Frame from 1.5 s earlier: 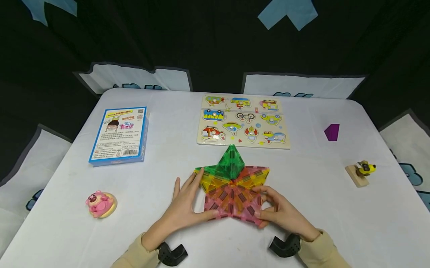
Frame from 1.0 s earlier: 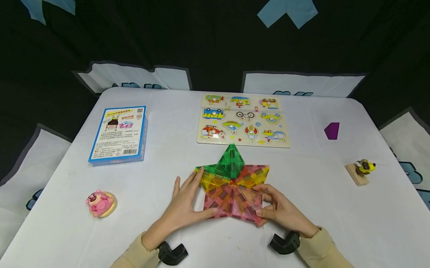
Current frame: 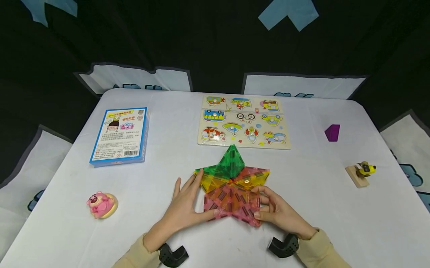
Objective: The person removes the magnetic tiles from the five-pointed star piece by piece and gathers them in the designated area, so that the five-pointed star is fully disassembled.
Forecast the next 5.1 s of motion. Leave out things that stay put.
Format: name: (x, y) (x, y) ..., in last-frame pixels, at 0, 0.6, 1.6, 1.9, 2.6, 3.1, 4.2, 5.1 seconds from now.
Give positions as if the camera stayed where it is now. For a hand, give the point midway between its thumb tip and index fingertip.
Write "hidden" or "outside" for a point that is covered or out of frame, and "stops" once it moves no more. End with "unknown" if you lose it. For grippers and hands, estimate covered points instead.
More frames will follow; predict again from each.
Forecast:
pink triangular magnetic tile: (251, 200) (256, 198) (320, 163) stops
pink triangular magnetic tile: (241, 208) (241, 208) (241, 208) (241, 208) (242, 206) (296, 159) (297, 165) (297, 165)
right hand: (246, 201) (253, 197) (312, 163) (251, 200) (240, 213) (287, 163) (229, 195) (231, 198)

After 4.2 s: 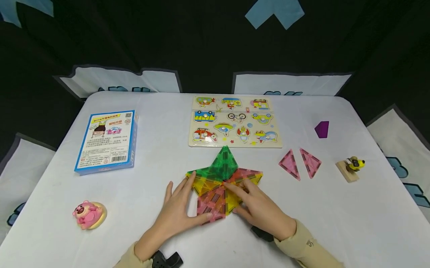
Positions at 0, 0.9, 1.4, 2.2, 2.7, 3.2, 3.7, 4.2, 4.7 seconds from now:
small yellow triangular magnetic tile: (232, 200) (234, 204) (237, 203) (233, 204) (235, 206) (265, 160) stops
left hand: (199, 191) (199, 192) (198, 190) (202, 193) (205, 196) stops
right hand: (223, 197) (225, 200) (228, 197) (221, 196) (229, 195) (262, 153) (261, 154) (226, 197) (217, 190)

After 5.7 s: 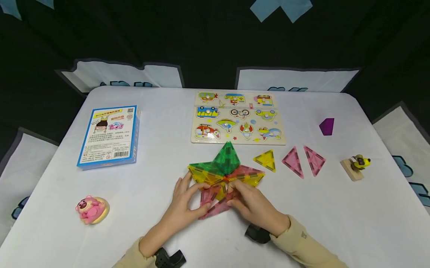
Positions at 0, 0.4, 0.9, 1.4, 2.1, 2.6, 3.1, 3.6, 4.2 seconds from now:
pink triangular magnetic tile: (221, 205) (269, 196) (332, 195) (337, 197) stops
pink triangular magnetic tile: (208, 197) (209, 196) (209, 195) (209, 196) (207, 202) (208, 206) (273, 192) (303, 195) (308, 196)
left hand: (205, 196) (204, 195) (203, 195) (204, 195) (203, 194) (194, 176) stops
right hand: (222, 198) (269, 178) (322, 176) (219, 200) (209, 194) (206, 199) (268, 185) (297, 188) (215, 196)

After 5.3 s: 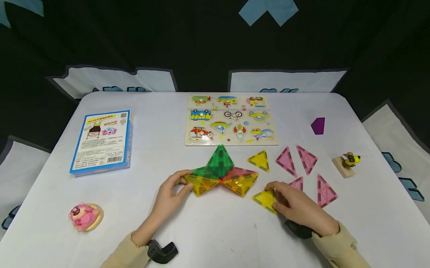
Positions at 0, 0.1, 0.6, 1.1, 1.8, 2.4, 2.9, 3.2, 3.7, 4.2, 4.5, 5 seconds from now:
long yellow triangular magnetic tile: (200, 184) (200, 184) (200, 185) (199, 186) (194, 197) (184, 162) stops
green triangular magnetic tile: (204, 172) (204, 172) (204, 172) (204, 172) (204, 172) (204, 172) (204, 172) (202, 182) (201, 182) (194, 186) stops
left hand: (188, 178) (188, 178) (188, 179) (187, 180) (182, 185) (172, 157) (189, 180) (190, 180) (188, 181) (179, 182) (181, 182) (183, 185)
right hand: (262, 196) (257, 191) (214, 180) (211, 180) (212, 182) (213, 183) (213, 182) (213, 182) (213, 182) (211, 184) stops

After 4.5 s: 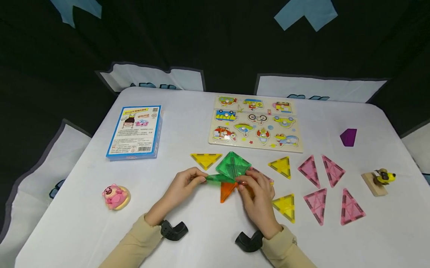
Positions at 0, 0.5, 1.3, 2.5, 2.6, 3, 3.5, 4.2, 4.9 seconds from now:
green triangular magnetic tile: (219, 179) (219, 181) (203, 173) (199, 185) stops
orange triangular magnetic tile: (226, 191) (226, 191) (226, 191) (223, 190) (223, 190) (219, 185) (175, 163) stops
left hand: (201, 177) (203, 180) (186, 172) (217, 189) (217, 188) (214, 181) (172, 163) (218, 165) (225, 162)

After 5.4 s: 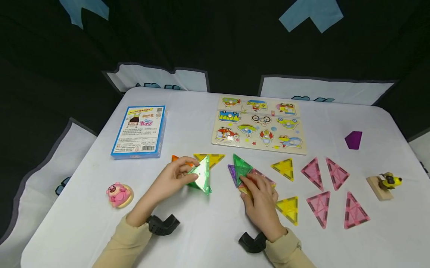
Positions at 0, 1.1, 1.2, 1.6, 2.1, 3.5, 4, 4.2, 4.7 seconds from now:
green triangular magnetic tile: (202, 175) (168, 218) stops
green triangular magnetic tile: (241, 167) (241, 167) (241, 167) (242, 168) (242, 168) (246, 166) (239, 169) (224, 170) (198, 207)
purple triangular magnetic tile: (232, 172) (232, 172) (232, 172) (232, 172) (232, 172) (248, 168) stops
left hand: (194, 171) (214, 169) (225, 163) (234, 164) (237, 161) (240, 158) (233, 157) (218, 159) (195, 195)

